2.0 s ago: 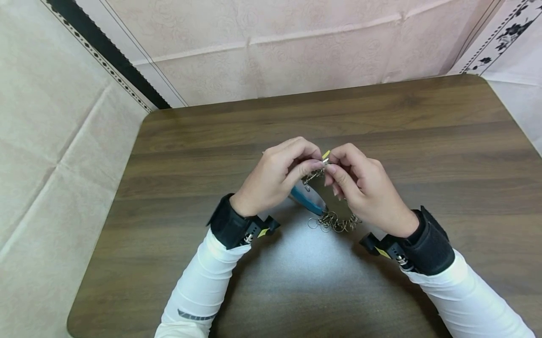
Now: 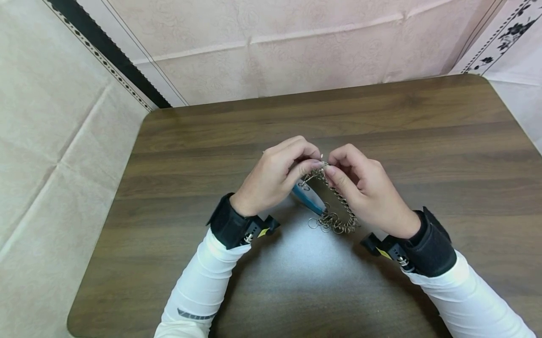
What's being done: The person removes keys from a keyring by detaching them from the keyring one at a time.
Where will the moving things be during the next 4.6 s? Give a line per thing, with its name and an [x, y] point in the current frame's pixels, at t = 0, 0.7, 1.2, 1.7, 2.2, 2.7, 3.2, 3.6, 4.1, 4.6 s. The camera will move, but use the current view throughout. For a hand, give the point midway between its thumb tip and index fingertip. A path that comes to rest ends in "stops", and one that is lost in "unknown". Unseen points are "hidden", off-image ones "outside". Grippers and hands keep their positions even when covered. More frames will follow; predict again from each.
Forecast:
key with yellow tag: [322, 158] [323, 158] [319, 160] [321, 163] [321, 162] hidden hidden hidden [312, 165] [307, 157]
left hand: [318, 165] [318, 166] [317, 171] [318, 170] [319, 171] [319, 170] [315, 174] [312, 167] [310, 158] [302, 149]

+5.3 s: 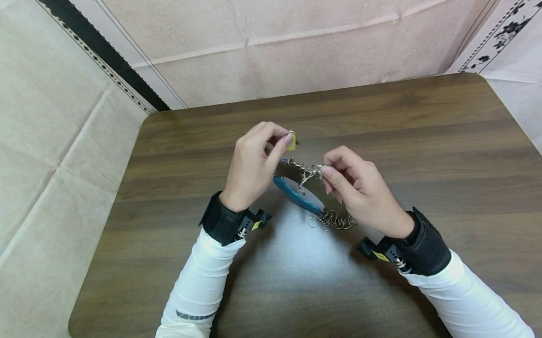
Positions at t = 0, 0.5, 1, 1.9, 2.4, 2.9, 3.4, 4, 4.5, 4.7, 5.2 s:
key with yellow tag: [292, 143] [293, 152] [297, 159] [299, 169] [304, 175] hidden hidden [290, 173] [291, 167] [298, 172] [298, 172]
left hand: [288, 138] [286, 139] [296, 146] [295, 159] [300, 166] [300, 174] [293, 177] [281, 174] [278, 166] [276, 152] [310, 175]
right hand: [322, 172] [321, 174] [320, 175] [327, 175] [336, 175] [336, 171] [334, 172] [328, 175] [326, 177] stops

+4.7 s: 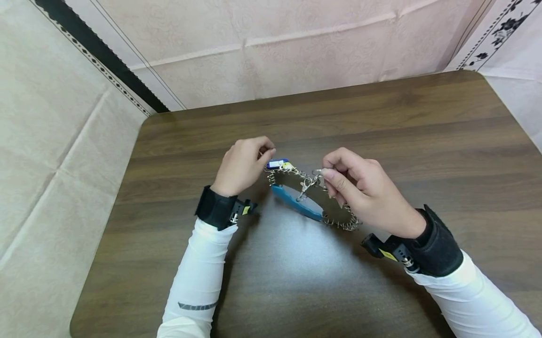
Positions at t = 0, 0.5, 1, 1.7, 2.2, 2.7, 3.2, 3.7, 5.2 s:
large metal key organizer ring with blue handle and many small rings: [308, 195] [315, 199] [320, 200] [310, 194] [302, 181] [299, 176] [298, 174] [295, 177] [314, 197]
left hand: [274, 152] [307, 175] [312, 169] [301, 154] [293, 147] [290, 142] [286, 138] [285, 137] [305, 163]
right hand: [322, 177] [320, 177] [320, 175] [321, 169] [310, 178] [298, 199] [305, 207] [316, 201] [324, 179]

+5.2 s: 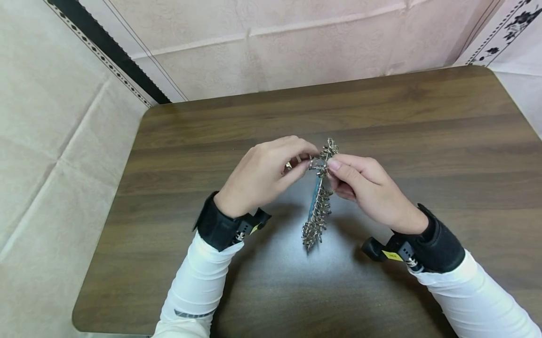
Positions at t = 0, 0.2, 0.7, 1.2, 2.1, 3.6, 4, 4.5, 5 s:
large metal key organizer ring with blue handle and many small rings: [320, 193] [320, 195] [318, 194] [321, 194] [320, 198] [324, 200] [325, 199] [330, 208] [329, 208]
left hand: [311, 158] [311, 159] [322, 166] [328, 163] [321, 167] [322, 178] [320, 173] [326, 176] [323, 168]

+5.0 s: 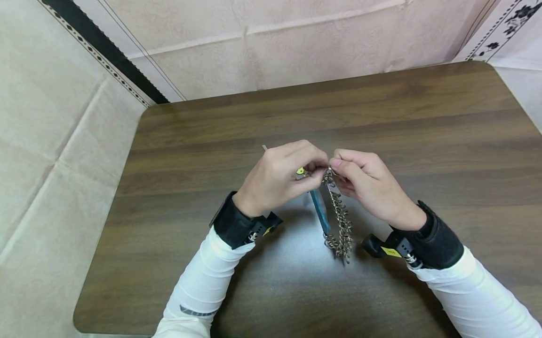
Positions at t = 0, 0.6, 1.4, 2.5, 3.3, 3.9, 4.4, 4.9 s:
large metal key organizer ring with blue handle and many small rings: [329, 207] [327, 204] [323, 193] [324, 190] [325, 192] [328, 195] [331, 195] [333, 197]
left hand: [322, 166] [318, 162] [312, 155] [321, 160] [323, 163] [322, 168] [327, 165] [330, 167]
right hand: [337, 171] [332, 171] [327, 165] [331, 161] [335, 161] stops

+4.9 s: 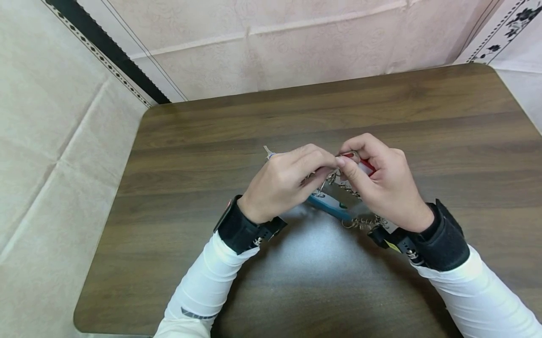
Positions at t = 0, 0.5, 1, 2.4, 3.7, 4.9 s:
large metal key organizer ring with blue handle and many small rings: [335, 197] [330, 195] [327, 194] stops
left hand: [332, 168] [337, 170] [338, 171] [328, 166] [327, 166] [323, 160]

